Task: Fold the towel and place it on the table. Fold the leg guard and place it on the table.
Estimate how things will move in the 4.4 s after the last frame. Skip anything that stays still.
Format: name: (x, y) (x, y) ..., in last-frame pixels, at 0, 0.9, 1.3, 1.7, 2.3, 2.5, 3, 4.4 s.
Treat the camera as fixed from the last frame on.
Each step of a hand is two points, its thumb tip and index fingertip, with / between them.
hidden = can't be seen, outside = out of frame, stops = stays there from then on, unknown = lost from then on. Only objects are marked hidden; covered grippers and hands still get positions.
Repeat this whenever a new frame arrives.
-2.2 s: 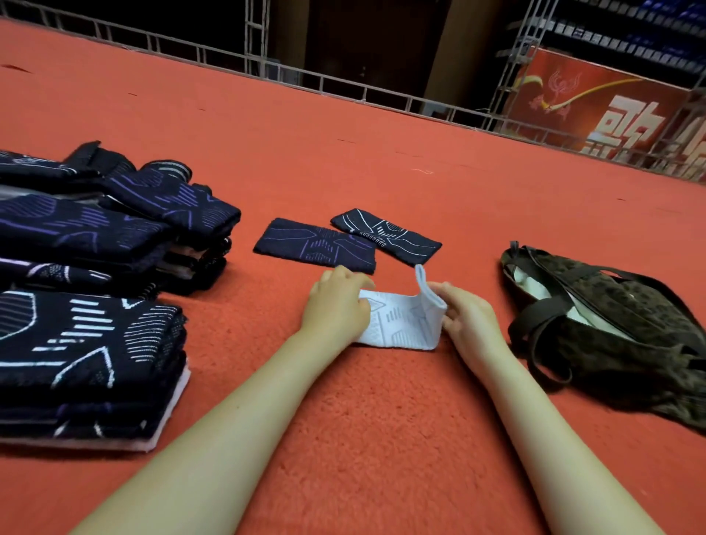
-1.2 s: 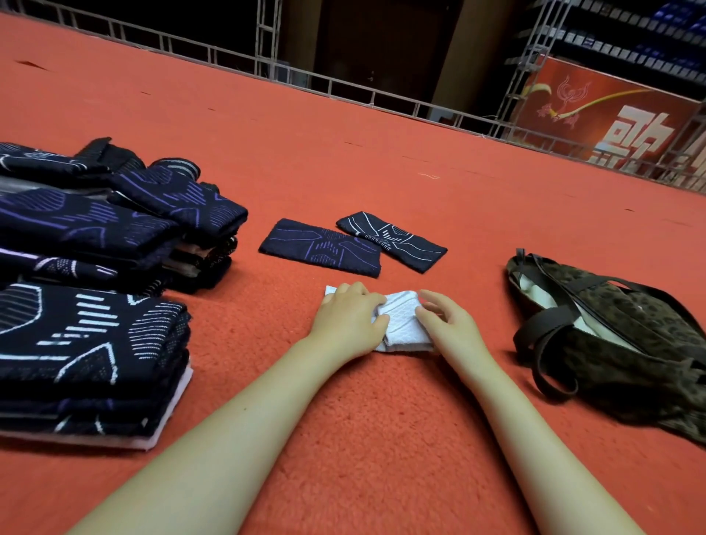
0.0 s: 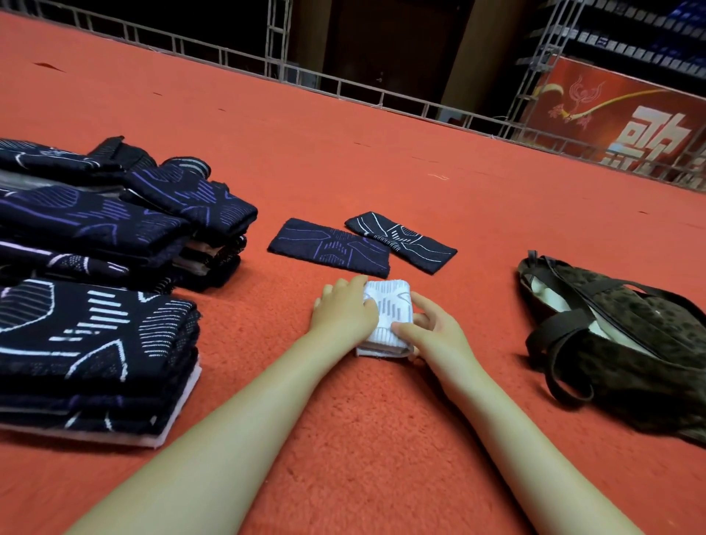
white patterned leg guard: (386, 317) (326, 287) (135, 310) (158, 318) (81, 309) stops
navy leg guard with purple pattern: (330, 248) (330, 248) (330, 248) (330, 248) (330, 248) (330, 242) (333, 259) (391, 318)
left hand: (365, 293)/(362, 270) (280, 234)/(302, 195) (56, 278)/(78, 244) (122, 266)/(144, 236) (337, 300)/(343, 291) (330, 286)/(335, 274) (328, 274)/(325, 236) (344, 285)/(333, 248)
right hand: (391, 330)/(390, 294) (341, 293)/(333, 283) (154, 306)/(177, 266) (262, 306)/(260, 288) (377, 306)/(379, 293) (365, 278)/(373, 253) (378, 283)/(370, 278) (443, 294)/(447, 275)

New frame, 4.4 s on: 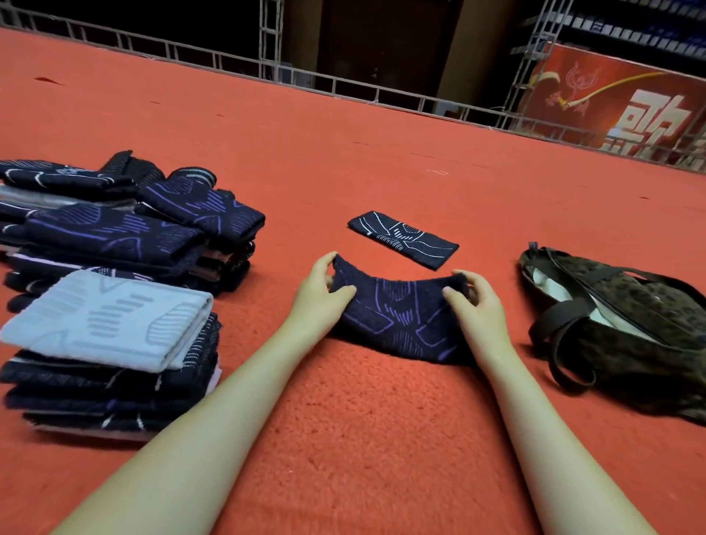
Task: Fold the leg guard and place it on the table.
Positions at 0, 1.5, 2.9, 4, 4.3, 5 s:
navy leg guard with purple pattern: (398, 315) (385, 322) (373, 315) (379, 349) (221, 263) (122, 296)
left hand: (351, 285)/(339, 250) (376, 305)/(373, 286) (347, 299)/(349, 276) (350, 300)/(356, 285) (146, 197)/(168, 179) (248, 266)/(263, 245)
right hand: (446, 290)/(450, 271) (390, 316)/(390, 296) (377, 316)/(389, 291) (401, 353)/(395, 330) (253, 270)/(252, 251) (353, 300)/(352, 303)

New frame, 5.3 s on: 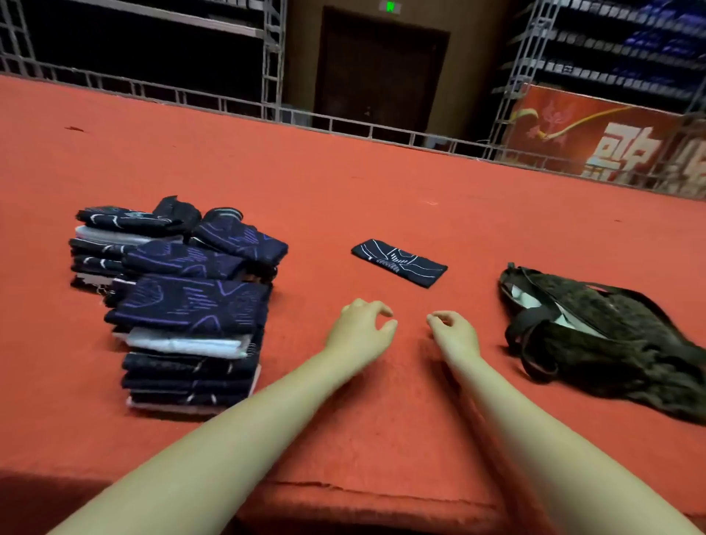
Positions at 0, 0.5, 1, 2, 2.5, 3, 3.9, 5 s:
black leg guard with white pattern: (399, 263) (399, 261) (396, 276) (426, 311) (405, 338) (412, 342) (406, 341) (422, 341)
left hand: (394, 323)/(393, 315) (388, 309)/(390, 303) (369, 297)/(364, 272) (378, 305)/(385, 298) (365, 283)/(366, 273) (371, 309)/(371, 291) (398, 307)/(398, 296) (405, 305)/(421, 315)
right hand: (427, 316)/(427, 316) (414, 282)/(414, 271) (423, 294)/(419, 292) (465, 305)/(462, 297) (464, 309)/(455, 305) (467, 323)/(471, 312) (425, 334)/(423, 317) (430, 323)/(419, 306)

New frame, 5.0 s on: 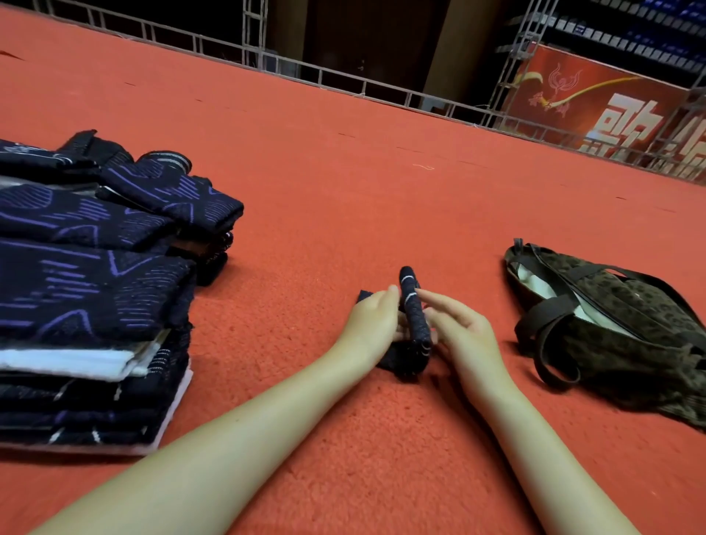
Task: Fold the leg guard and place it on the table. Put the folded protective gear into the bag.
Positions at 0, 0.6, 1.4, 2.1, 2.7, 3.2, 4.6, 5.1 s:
black leg guard with white pattern: (409, 325) (377, 324) (309, 238) (207, 280) (130, 274) stops
olive leopard-print bag: (609, 329) (609, 329) (609, 329) (609, 329) (602, 334) (584, 348) (439, 413) (461, 383)
left hand: (394, 287)/(413, 301) (361, 299)/(360, 275) (214, 120)/(221, 90) (121, 235)/(138, 160) (526, 302)/(509, 282) (539, 305)/(542, 296) (348, 383)/(335, 361) (402, 306)/(394, 295)
right hand: (424, 313)/(412, 290) (386, 324)/(401, 292) (295, 189)/(272, 139) (338, 268)/(341, 267) (689, 305)/(678, 324) (643, 337)/(636, 329) (461, 346)/(448, 313) (598, 183)/(567, 198)

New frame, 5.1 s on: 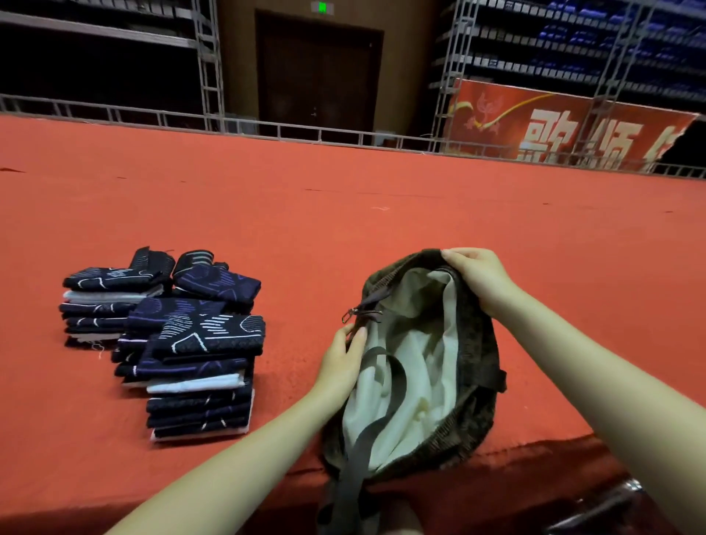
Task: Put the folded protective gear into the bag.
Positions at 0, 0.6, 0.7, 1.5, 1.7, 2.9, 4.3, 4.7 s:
olive leopard-print bag: (417, 370) (403, 328) (401, 342) (413, 375) (414, 377) (414, 333) (416, 369) (407, 359)
left hand: (363, 328)/(360, 322) (339, 206)/(352, 198) (349, 238)/(352, 226) (401, 345)/(401, 350) (402, 342)/(404, 328) (362, 263)/(367, 251) (381, 329)/(387, 314) (358, 343)/(365, 325)
right hand: (442, 253)/(430, 262) (461, 247)/(450, 256) (458, 272)/(448, 279) (450, 326)/(440, 323) (434, 367)/(429, 356) (462, 268)/(465, 261) (413, 331)/(405, 317) (414, 330)/(409, 310)

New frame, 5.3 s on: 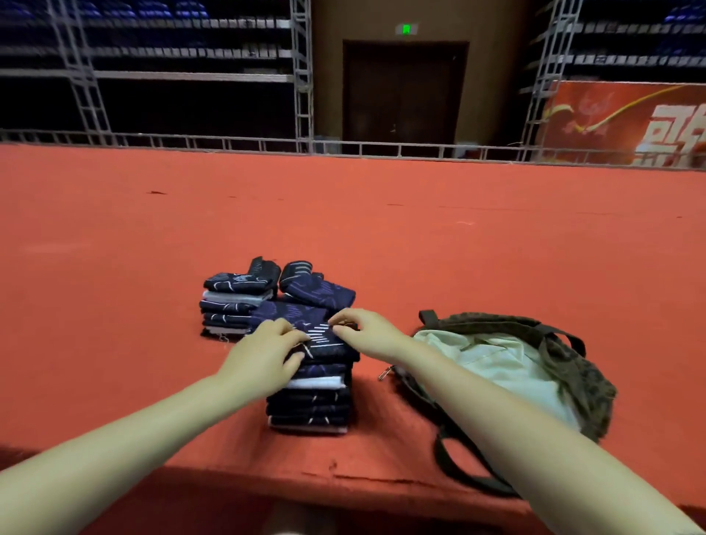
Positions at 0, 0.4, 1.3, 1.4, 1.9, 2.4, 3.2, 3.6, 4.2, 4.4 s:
black leg guard with white pattern: (322, 341) (311, 356) (455, 341) (463, 340) (485, 346) (484, 369) (438, 345) (448, 352) (461, 354) (456, 348)
olive leopard-print bag: (510, 375) (510, 375) (510, 375) (510, 375) (510, 375) (512, 380) (504, 368) (503, 371) (491, 369) (489, 375)
left hand: (306, 350)/(309, 333) (287, 372)/(295, 358) (445, 318)/(425, 285) (462, 330)/(435, 292) (471, 326)/(466, 300) (440, 333)/(435, 318) (404, 301)/(418, 294) (440, 314)/(450, 300) (466, 353)/(468, 337) (440, 313)/(451, 307)
right hand: (335, 328)/(328, 325) (318, 359)/(302, 328) (472, 326)/(469, 315) (478, 325)/(475, 312) (491, 354)/(504, 319) (492, 373)/(495, 346) (443, 344)/(458, 329) (465, 355)/(469, 332) (501, 334)/(501, 319) (490, 312)/(486, 301)

